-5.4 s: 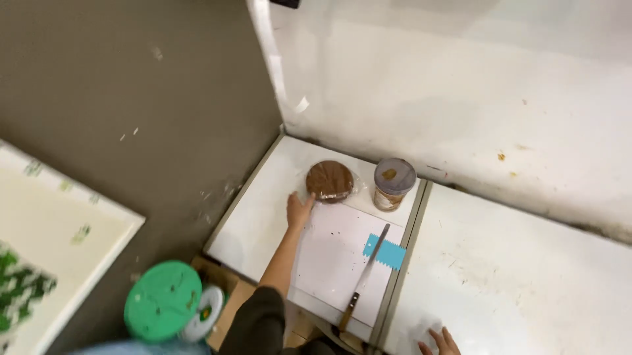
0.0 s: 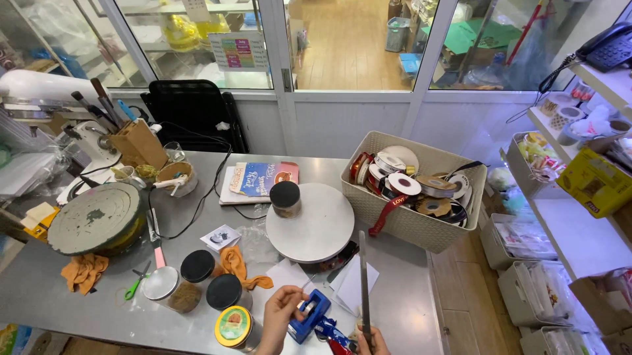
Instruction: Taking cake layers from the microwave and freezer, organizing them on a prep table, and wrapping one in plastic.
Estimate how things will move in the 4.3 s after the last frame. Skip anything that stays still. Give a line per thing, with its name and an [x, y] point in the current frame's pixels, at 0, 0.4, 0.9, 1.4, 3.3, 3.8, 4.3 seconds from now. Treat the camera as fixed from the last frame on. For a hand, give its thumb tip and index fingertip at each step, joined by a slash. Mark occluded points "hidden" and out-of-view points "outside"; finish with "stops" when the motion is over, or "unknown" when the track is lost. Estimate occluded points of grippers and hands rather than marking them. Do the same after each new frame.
long serrated knife with wooden handle: [364, 293] [291, 271] [54, 333] outside hidden hidden outside
left hand: [297, 297]/[301, 293] [228, 306]/[228, 301] outside outside outside outside outside
right hand: [356, 334]/[358, 327] [300, 312]/[300, 304] outside outside unknown

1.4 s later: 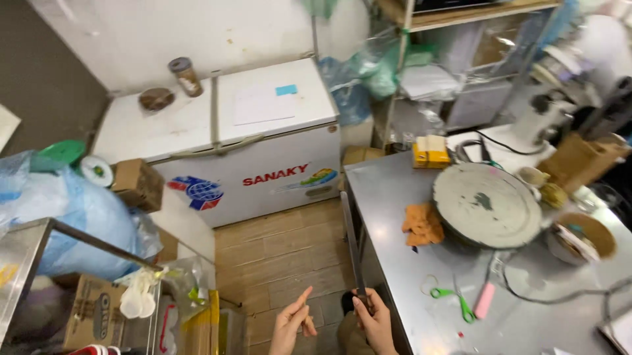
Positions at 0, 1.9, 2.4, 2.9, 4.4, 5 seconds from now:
long serrated knife with wooden handle: [354, 256] hidden hidden [266, 132] [272, 133] [277, 108]
plastic jar with grey lid: [185, 77] [185, 77] [164, 81] [216, 78] [232, 65] [232, 65]
white square cake board: [265, 103] [265, 103] [265, 103] [265, 103] [248, 111] [259, 108]
blue toothed cake scraper: [286, 90] [286, 90] [286, 90] [286, 90] [273, 111] [277, 93]
left hand: [305, 306]/[311, 290] [164, 135]/[164, 137] [177, 89]/[161, 74] [221, 86]/[213, 70] [230, 130]/[236, 109] [252, 145]/[252, 131]

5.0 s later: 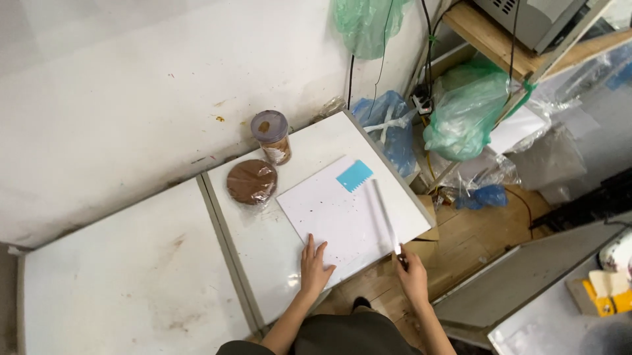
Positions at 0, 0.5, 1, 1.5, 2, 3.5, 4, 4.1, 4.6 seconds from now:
long serrated knife with wooden handle: [389, 227] [330, 213] [349, 228] stops
white freezer lid: [128, 281] [128, 281] [128, 281] [128, 281] [5, 234] [40, 291] [129, 304] [119, 309] [119, 309]
left hand: [334, 267]/[325, 243] [314, 276]/[300, 266] outside outside [98, 205]/[52, 188] [150, 315]/[126, 299] outside/[255, 346] [289, 354]/[268, 341] [297, 331]/[271, 322]
right hand: [395, 259]/[402, 244] [341, 247]/[336, 234] [304, 349]/[307, 348] outside [267, 331]/[266, 331] [277, 312]/[273, 305] [321, 316]/[315, 309] [345, 317]/[340, 308] [438, 314]/[435, 310]

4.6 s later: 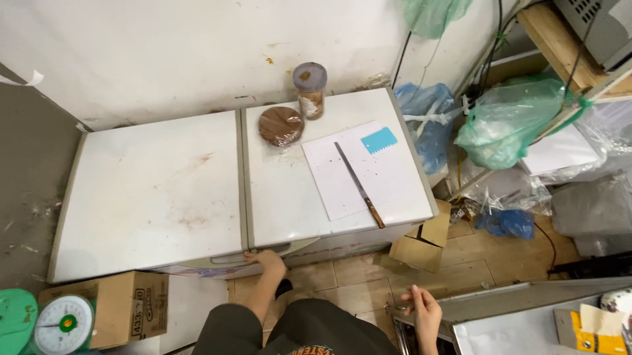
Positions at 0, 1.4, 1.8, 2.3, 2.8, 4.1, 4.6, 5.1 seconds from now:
long serrated knife with wooden handle: [359, 185] [359, 185] [359, 185] [261, 201] [158, 220] [150, 212] stops
chocolate cake layer in cling film: [280, 126] [270, 127] [215, 149] [120, 188] [60, 186] stops
plastic jar with grey lid: [310, 90] [310, 90] [310, 90] [310, 90] [310, 90] [184, 126] [186, 112] [186, 112]
white square cake board: [353, 171] [353, 171] [353, 171] [244, 192] [153, 217] [145, 211] stops
blue toothed cake scraper: [378, 140] [378, 140] [378, 140] [264, 143] [167, 155] [157, 152] stops
white freezer lid: [336, 166] [336, 166] [336, 166] [336, 166] [336, 166] [336, 166] [336, 166] [363, 93]
left hand: [280, 267]/[260, 252] [292, 146]/[292, 121] [239, 165]/[238, 141] [169, 193]/[149, 171] [217, 206]/[208, 189] [265, 266]/[260, 266] [294, 286]/[286, 270] [265, 140]/[246, 127]
right hand: [411, 290]/[409, 287] [390, 227]/[405, 210] [374, 220]/[386, 191] [296, 213]/[299, 186] [226, 212]/[218, 194] [186, 146]/[181, 114] [393, 227]/[396, 218] [451, 244]/[455, 242]

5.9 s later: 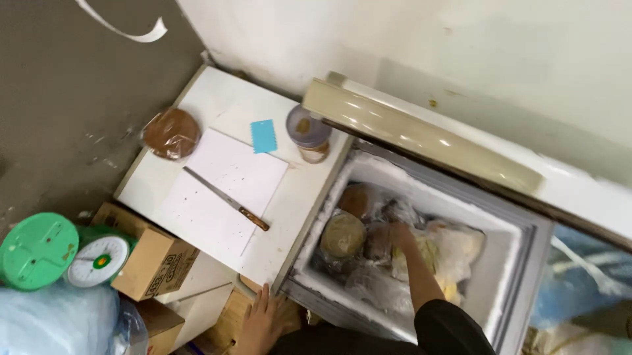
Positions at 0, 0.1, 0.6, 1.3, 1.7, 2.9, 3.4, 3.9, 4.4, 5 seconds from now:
brown cake in loose plastic bag: [380, 289] [380, 289] [380, 289] [349, 256] [370, 285] [379, 287] stops
chocolate cake in clear plastic bag: [378, 243] [378, 243] [378, 243] [378, 243] [378, 243] [378, 243] [379, 229] [384, 231] [356, 241] [274, 263]
left hand: [287, 323]/[281, 291] [288, 327]/[278, 296] [289, 308]/[283, 289] [327, 232]/[337, 226] [347, 289]/[363, 263] [279, 262]/[280, 249] [266, 271]/[267, 260] [275, 279]/[276, 269] [302, 245]/[332, 236] [233, 283]/[255, 243]
right hand: [390, 232]/[394, 223] [392, 230]/[396, 219] [401, 219]/[402, 217] [458, 297]/[443, 276] [398, 302]/[406, 258] [342, 264]/[345, 243] [357, 240]/[362, 239] [370, 238]/[372, 240] [385, 295]/[374, 279] [369, 232]/[388, 207]

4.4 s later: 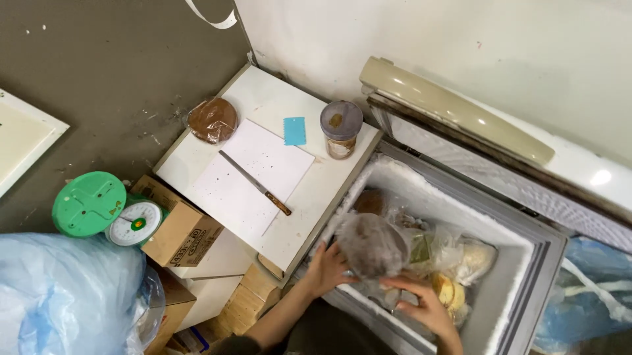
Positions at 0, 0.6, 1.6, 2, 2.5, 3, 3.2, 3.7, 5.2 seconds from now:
white freezer lid: [513, 163] [513, 163] [431, 271] [428, 275] stops
chocolate cake in clear plastic bag: [372, 246] [295, 257] [240, 242] [318, 255] [401, 347] outside outside [365, 346] [393, 311]
rubber band: hidden [320, 314] [246, 300] [283, 309] [337, 321] [399, 335] hidden hidden hidden
left hand: [324, 242]/[350, 239] [261, 268]/[282, 235] [205, 228]/[241, 223] [278, 241]/[301, 236] outside/[425, 343] outside outside/[411, 353] [404, 258]/[399, 269] [419, 298]/[426, 293]
right hand: [398, 297]/[388, 282] [401, 217]/[422, 193] [281, 318]/[294, 304] [301, 315]/[302, 306] outside/[406, 354] outside/[420, 332] [403, 345]/[411, 324] [392, 322]/[388, 317] [412, 298]/[413, 293]

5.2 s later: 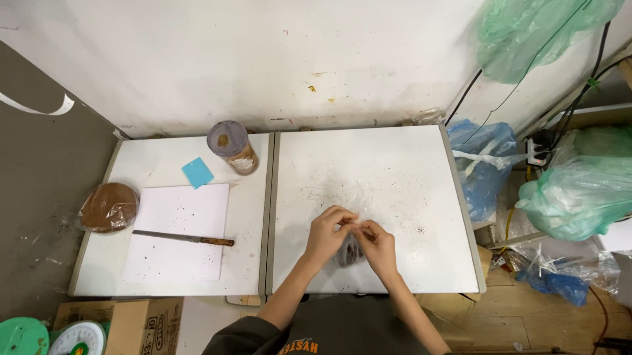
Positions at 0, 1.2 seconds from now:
chocolate cake in clear plastic bag: [349, 250] [389, 208]
left hand: [354, 225]/[356, 217] [348, 245]/[346, 245]
right hand: [355, 231]/[355, 227] [409, 260]/[407, 256]

